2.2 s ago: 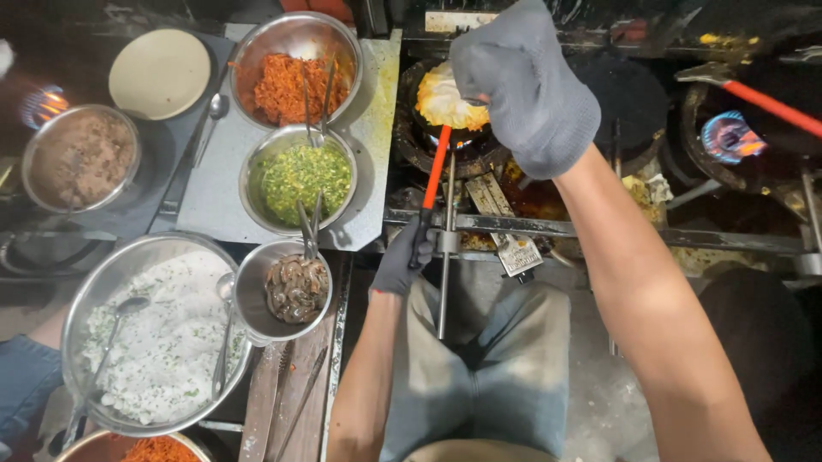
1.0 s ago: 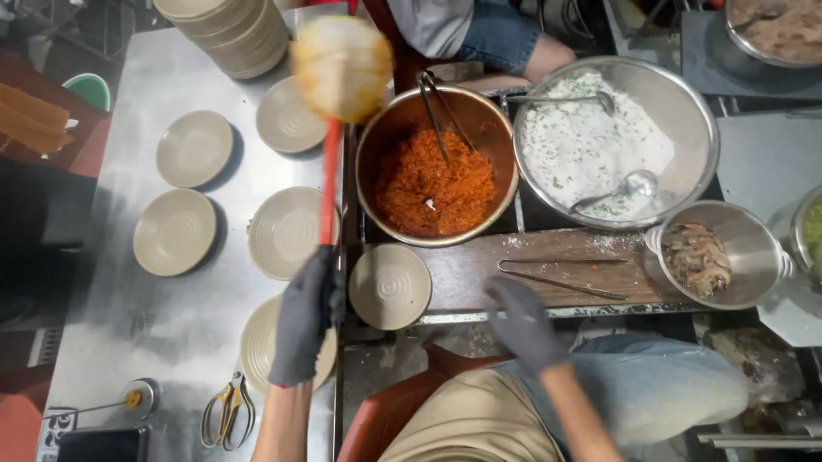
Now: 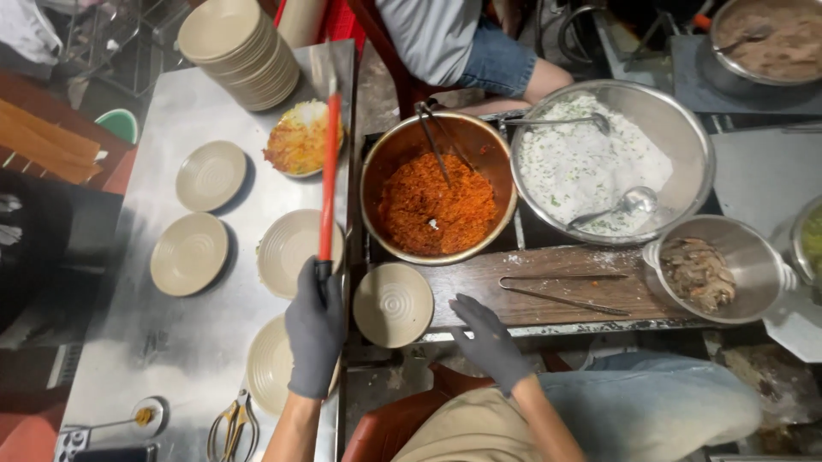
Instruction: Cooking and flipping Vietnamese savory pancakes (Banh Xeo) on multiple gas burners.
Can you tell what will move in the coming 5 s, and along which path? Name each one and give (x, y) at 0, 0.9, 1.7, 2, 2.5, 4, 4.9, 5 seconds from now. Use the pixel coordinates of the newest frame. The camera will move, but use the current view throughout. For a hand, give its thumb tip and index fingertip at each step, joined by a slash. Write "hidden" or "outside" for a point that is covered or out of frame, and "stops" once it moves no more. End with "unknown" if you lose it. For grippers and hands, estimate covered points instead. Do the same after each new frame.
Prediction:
red-handled metal scraper: (329, 180) outside (821, 359) stops
small steel ladle: (616, 209) (616, 209) (628, 210) (633, 227) (626, 227) (607, 181) outside outside
left hand: (333, 277)/(317, 257) (770, 390)/(776, 365) (629, 205)/(634, 196) (621, 241)/(636, 231) (609, 231)/(604, 231) (565, 162)/(577, 170) outside outside
right hand: (457, 330)/(457, 302) (763, 370)/(764, 368) (786, 450)/(789, 447) (788, 452)/(782, 454) (774, 456)/(772, 456) outside unknown

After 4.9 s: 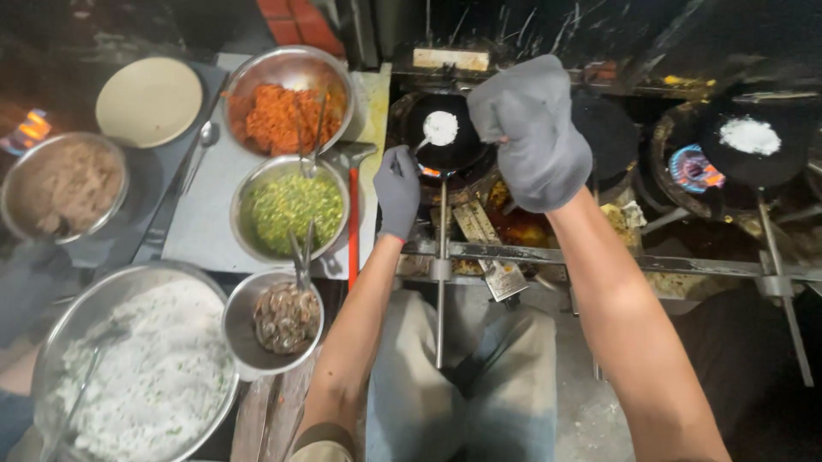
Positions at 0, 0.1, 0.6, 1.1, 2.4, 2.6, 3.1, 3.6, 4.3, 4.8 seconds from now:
black long-handled pancake press: (444, 133) (444, 130) (449, 130) (453, 129) (411, 162) (416, 164) (408, 156) (411, 136) (412, 136) (422, 140)
small steel ladle: (420, 145) (424, 138) (431, 138) (432, 136) (100, 390) (172, 370) (206, 386) stops
short steel tongs: (310, 135) (310, 135) (310, 135) (310, 135) (310, 135) (310, 135) (290, 139) (242, 129) (248, 128) (233, 122)
left hand: (403, 151)/(410, 151) (412, 152)/(413, 145) (427, 158)/(426, 146) (428, 155)/(429, 140) outside/(61, 439) (140, 410)/(157, 393) (319, 164)/(302, 158) (244, 155)/(233, 155) (242, 149)/(243, 153) (229, 157)/(224, 149)
right hand: (487, 102)/(503, 132) (492, 112)/(494, 120) (489, 114)/(486, 97) (486, 129)/(485, 106) (477, 152)/(482, 183) (458, 173)/(484, 192) (533, 169)/(519, 197) (483, 143)/(506, 174) (502, 159)/(530, 188) (499, 156)/(534, 174)

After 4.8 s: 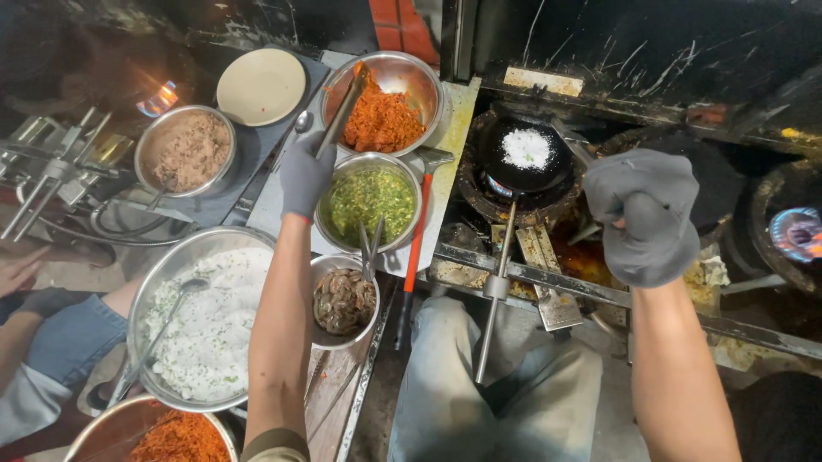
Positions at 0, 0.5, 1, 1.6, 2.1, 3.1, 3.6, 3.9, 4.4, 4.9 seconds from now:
black long-handled pancake press: (524, 155) (529, 157) (554, 148) (557, 147) (547, 146) (559, 146) (541, 150) (534, 149) (534, 155) (535, 146)
short steel tongs: (342, 113) (362, 130) (468, 167) (517, 163) (523, 164) (389, 128) (400, 134) stops
clump of orange filling: (361, 71) (384, 89) (508, 136) (535, 140) (535, 141) hidden hidden hidden hidden hidden
left hand: (331, 143)/(328, 135) (350, 163)/(348, 152) (447, 199)/(444, 181) (498, 196)/(492, 178) (504, 200)/(496, 185) (387, 154)/(370, 155) (485, 288)/(488, 280) (497, 335)/(504, 324) (508, 370)/(501, 342) (503, 341)/(492, 330)
right hand: (607, 182)/(642, 206) (630, 179)/(623, 216) (647, 108)/(624, 144) (581, 128)/(594, 147) (573, 147)/(591, 156) (516, 352)/(520, 351) (477, 319)/(488, 300) (489, 292)/(516, 286) (489, 300)/(507, 302) (476, 310)/(481, 320)

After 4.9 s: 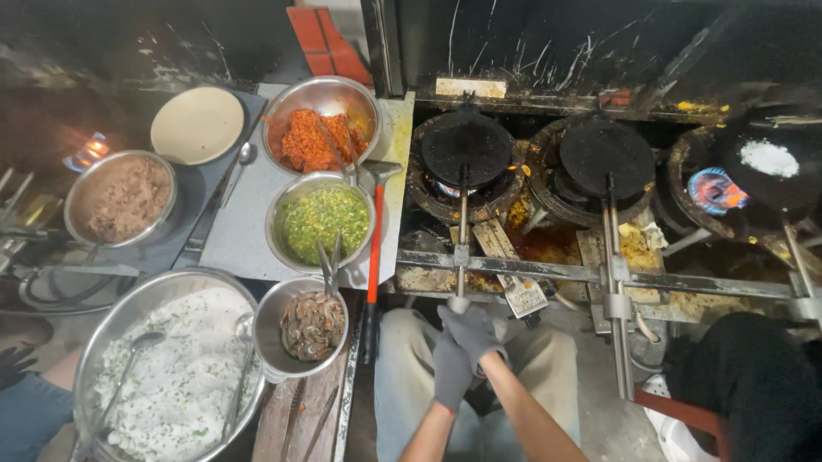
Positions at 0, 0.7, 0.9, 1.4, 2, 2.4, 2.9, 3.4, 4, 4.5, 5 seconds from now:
black long-handled pancake press: (466, 149) (468, 150) (475, 151) (469, 163) (467, 160) (469, 156) (466, 163) (473, 176) (471, 173) (474, 159) (467, 160)
left hand: (469, 334)/(458, 326) (457, 339)/(470, 340) (461, 340)/(471, 341) (468, 347)/(461, 338) (432, 357)/(443, 353) (435, 352)/(433, 329) (412, 324)/(443, 303) (421, 345)/(440, 299) (424, 343)/(440, 298) (473, 350)/(457, 321) (474, 347)/(463, 335)
right hand: (440, 309)/(447, 320) (449, 303)/(451, 311) (449, 289)/(445, 298) (445, 307)/(449, 310) (447, 295)/(449, 313) (449, 294)/(454, 306) (460, 311)/(473, 292) (443, 316)/(435, 310) (451, 303)/(445, 291) (452, 294)/(468, 289) (450, 300)/(475, 283)

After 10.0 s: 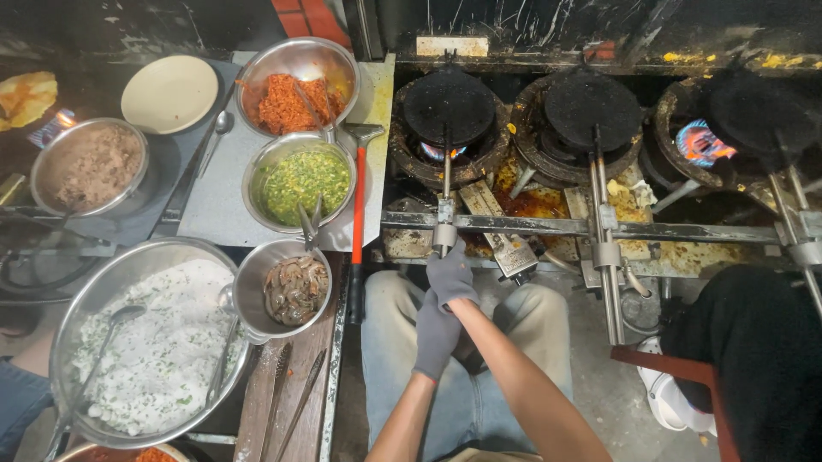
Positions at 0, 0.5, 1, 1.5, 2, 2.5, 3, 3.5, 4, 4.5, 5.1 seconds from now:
red-handled metal scraper: (358, 216) (358, 216) (358, 216) (358, 216) (358, 216) (358, 216) (358, 216) (356, 219) (385, 237) (456, 231) (404, 226)
golden round pancake: hidden hidden hidden hidden hidden hidden hidden hidden (439, 127) (436, 97) (436, 97)
black long-handled pancake press: (448, 108) (449, 109) (450, 109) (445, 110) (443, 108) (446, 111) (446, 107) (440, 109) (439, 100) (429, 102) (447, 99)
left hand: (457, 299)/(447, 287) (454, 298)/(446, 284) (451, 297)/(442, 281) (451, 286)/(447, 296) (456, 290)/(448, 299) (462, 268)/(432, 248) (451, 337)/(444, 320) (363, 284)/(343, 270) (385, 308)/(373, 286) (443, 289)/(439, 265) (392, 259)/(391, 235)
right hand: (435, 254)/(457, 243) (432, 252)/(455, 244) (430, 222)/(438, 244) (428, 222)/(428, 235) (426, 256)/(428, 267) (436, 224)/(442, 238) (434, 238)/(441, 238) (421, 336)/(431, 330) (428, 297)/(443, 305) (503, 106)/(497, 131) (475, 70)/(491, 106)

